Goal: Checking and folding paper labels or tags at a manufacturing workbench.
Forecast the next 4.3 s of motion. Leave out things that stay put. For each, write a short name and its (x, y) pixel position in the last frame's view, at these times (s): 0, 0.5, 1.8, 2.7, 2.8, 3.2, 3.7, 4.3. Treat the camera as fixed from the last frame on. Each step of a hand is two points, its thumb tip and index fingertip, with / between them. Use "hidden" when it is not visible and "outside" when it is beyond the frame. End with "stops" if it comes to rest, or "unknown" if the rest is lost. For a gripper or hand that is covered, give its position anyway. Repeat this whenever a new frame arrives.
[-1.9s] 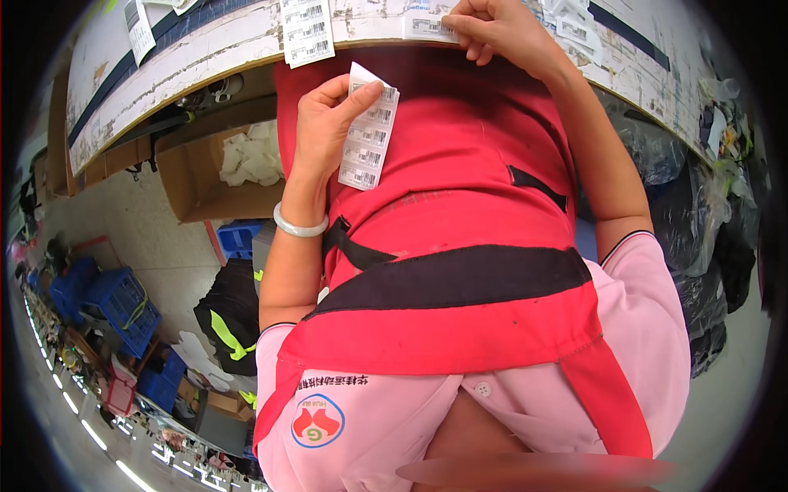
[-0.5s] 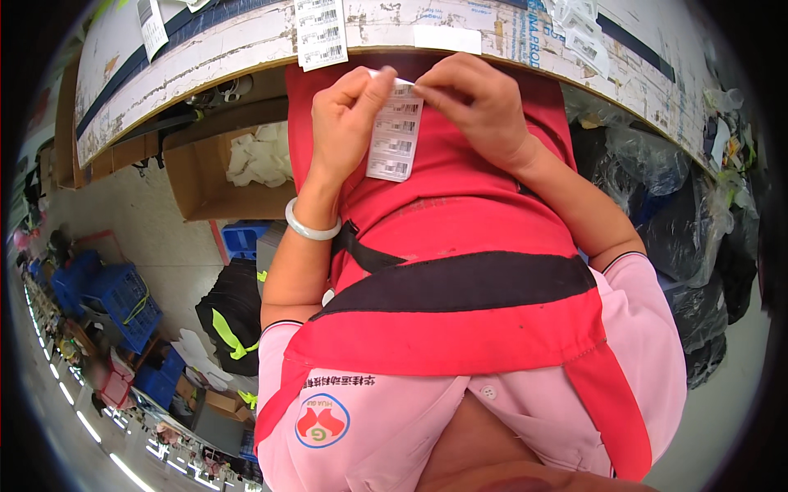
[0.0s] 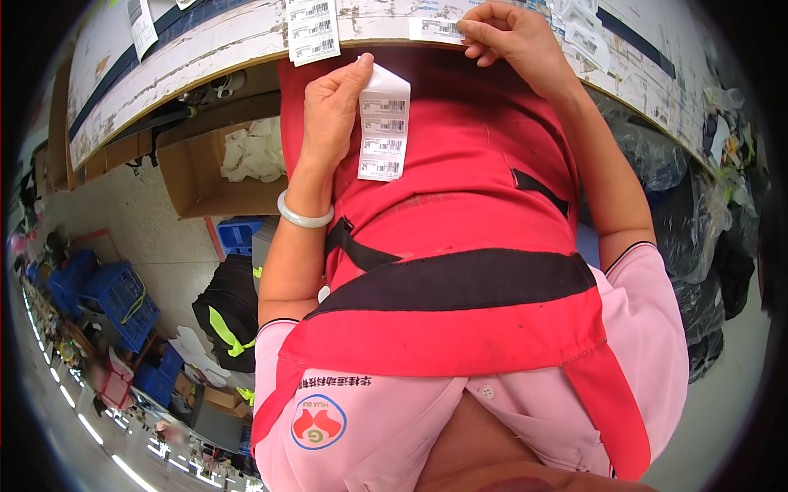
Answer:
barcode label backing strip: (384, 123) (384, 123) (383, 122) (391, 111) (400, 108) (418, 110) (402, 115) (401, 114)
small barcode label 2: (441, 28) (438, 27) (479, 29) hidden hidden hidden hidden hidden
small barcode label 3: (384, 106) (385, 105) (383, 107) (387, 92) (390, 82) (406, 83) (440, 26) (436, 28)
small barcode label 4: (383, 125) (384, 125) (384, 127) (390, 115) (401, 108) (417, 100) (402, 114) (401, 114)
small barcode label 5: (382, 145) (383, 145) (382, 147) (395, 136) (407, 126) (421, 121) (407, 137) (406, 136)
small barcode label 6: (380, 169) (380, 167) (381, 169) (400, 158) (415, 145) (427, 145) (412, 160) (410, 159)
left hand: (365, 60)/(384, 74) (365, 61)/(384, 72) (362, 66)/(380, 74) (370, 65)/(381, 48) (391, 84)/(397, 64) (411, 88)/(412, 89) (390, 62)/(403, 76) (388, 61)/(404, 74)
right hand: (467, 20)/(468, 28) (459, 21)/(462, 27) (512, 25)/(502, 27) (408, 101)/(413, 107) (413, 90)/(413, 96) (432, 70)/(427, 67) (461, 18)/(462, 26) (457, 21)/(458, 29)

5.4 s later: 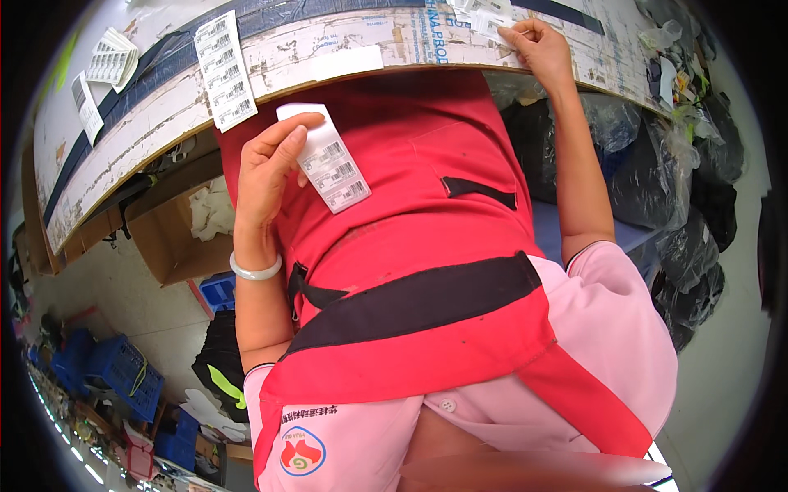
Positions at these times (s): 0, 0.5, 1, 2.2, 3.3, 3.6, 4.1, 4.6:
barcode label backing strip: (325, 156) (324, 144) (331, 144) hidden (328, 155) (326, 155) (326, 155) (313, 138)
small barcode label 4: (323, 156) (323, 134) (331, 132) (343, 60) (343, 61) (391, 53) hidden hidden
small barcode label 5: (334, 176) (331, 156) (339, 151) hidden (336, 173) (333, 173) (335, 167) (316, 144)
small barcode label 6: (346, 194) (342, 175) (346, 172) hidden (344, 194) (341, 194) (347, 189) (341, 156)
left hand: (306, 138)/(317, 120) (313, 131)/(320, 115) (323, 134)/(333, 130) unknown
right hand: (506, 30)/(514, 31) (341, 140)/(345, 146) (345, 116)/(343, 111) (358, 46)/(365, 53) (359, 46)/(366, 52) (414, 39)/(410, 45) (430, 57)/(430, 54) (341, 123)/(341, 122)

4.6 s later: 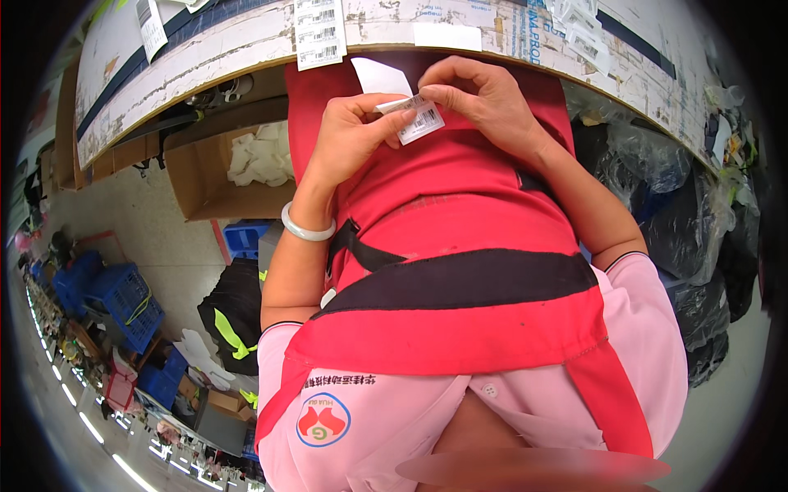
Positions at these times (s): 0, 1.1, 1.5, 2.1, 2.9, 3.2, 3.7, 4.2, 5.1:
barcode label backing strip: (396, 98) (403, 117) (404, 117) (412, 113) (395, 88) (400, 90) (404, 106) stops
small barcode label 5: (398, 105) (440, 33) (437, 32) (583, 42) hidden hidden hidden hidden hidden
small barcode label 6: (420, 123) (419, 150) (418, 148) (424, 139) (407, 106) (426, 85) (441, 33) (438, 33) (576, 29)
left hand: (411, 116)/(415, 104) (399, 93)/(413, 104) (399, 93)/(413, 104) (410, 118)/(417, 100) (415, 117)/(420, 104) (399, 104)/(415, 114) (395, 90)/(414, 109) (397, 93)/(414, 110) (397, 110)/(407, 100)
right hand: (431, 90)/(428, 89) (463, 26)/(464, 34) (460, 25)/(463, 33) (601, 44)/(597, 46) (437, 101)/(434, 104) (447, 78)/(442, 77) (461, 25)/(462, 31) (459, 26)/(461, 32) (592, 36)/(587, 36)

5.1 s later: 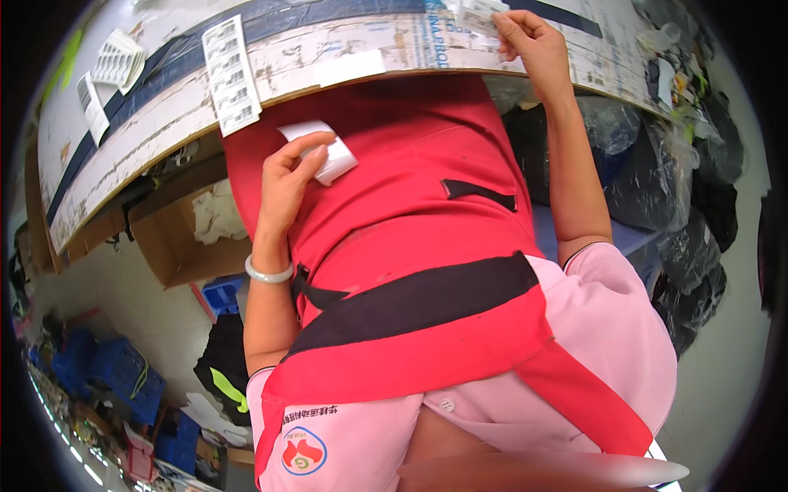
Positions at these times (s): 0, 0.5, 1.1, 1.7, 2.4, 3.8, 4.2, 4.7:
barcode label backing strip: (325, 150) (227, 212) hidden hidden hidden hidden hidden hidden
second barcode label backing strip: (230, 75) (230, 75) (213, 89) (266, 176) (275, 157) (315, 148) (303, 156) (305, 156)
small barcode label 7: hidden hidden hidden (280, 127) (286, 123) (335, 80) (355, 59) (348, 68)
small barcode label 8: hidden hidden hidden (288, 150) (294, 143) (338, 124) (316, 130) (318, 129)
left hand: (323, 151)/(330, 138) (218, 212)/(217, 196) (221, 192)/(233, 182) (266, 139)/(277, 126) (300, 123)/(302, 111) (338, 125)/(339, 120) (311, 132)/(317, 125) unknown
right hand: (497, 22)/(493, 23) (415, 45)/(414, 25) (256, 108)/(253, 103) (301, 117)/(305, 120) (314, 120)/(311, 128) (354, 72)/(351, 71) (375, 42)/(376, 49) (362, 55)/(365, 59)

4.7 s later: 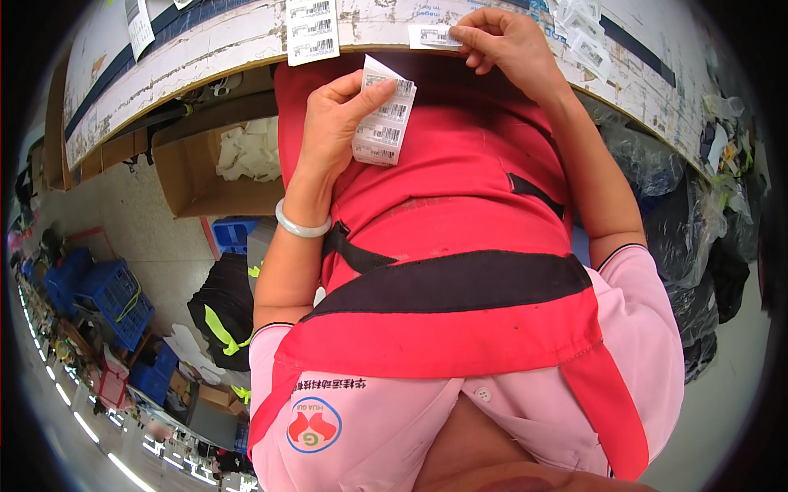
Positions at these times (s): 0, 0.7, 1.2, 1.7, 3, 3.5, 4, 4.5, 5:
small barcode label 7: (437, 37) (433, 37) (431, 36) (582, 43) hidden hidden hidden hidden hidden
small barcode label 8: (393, 90) (395, 89) (394, 87) (386, 85) (386, 108) (442, 35) (435, 36) stops
right hand: (456, 29)/(456, 34) (456, 29)/(458, 36) (454, 28)/(457, 38) (593, 44)/(592, 47) (419, 114)/(418, 104) (464, 27)/(464, 33) (457, 27)/(459, 34) stops

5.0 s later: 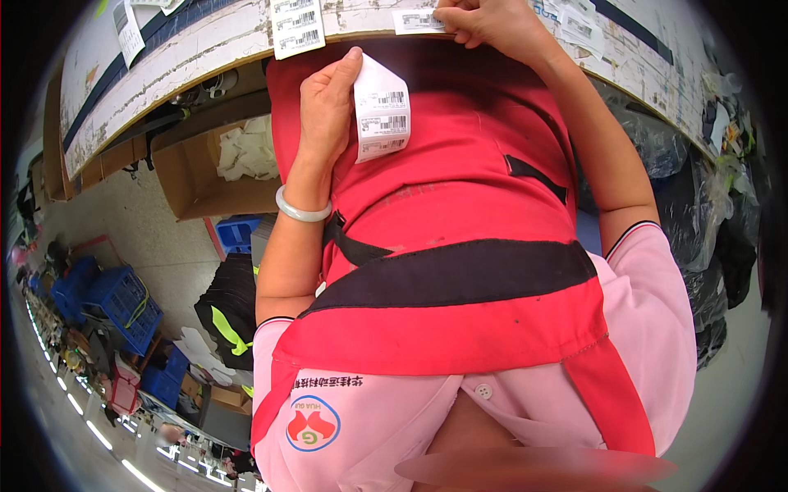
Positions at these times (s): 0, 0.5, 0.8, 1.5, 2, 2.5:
small barcode label 8: (421, 20) (565, 7) (586, 18) hidden hidden hidden
left hand: (355, 54)/(375, 71) (348, 55)/(371, 68) (349, 53)/(372, 68) (349, 57)/(372, 73) (348, 52)/(373, 66) (385, 96)/(389, 79)
right hand: (442, 11)/(445, 17) (584, 18)/(579, 19) (582, 25)/(593, 22) (475, 4)/(474, 5) (417, 89)/(419, 92) (403, 94)/(405, 98)

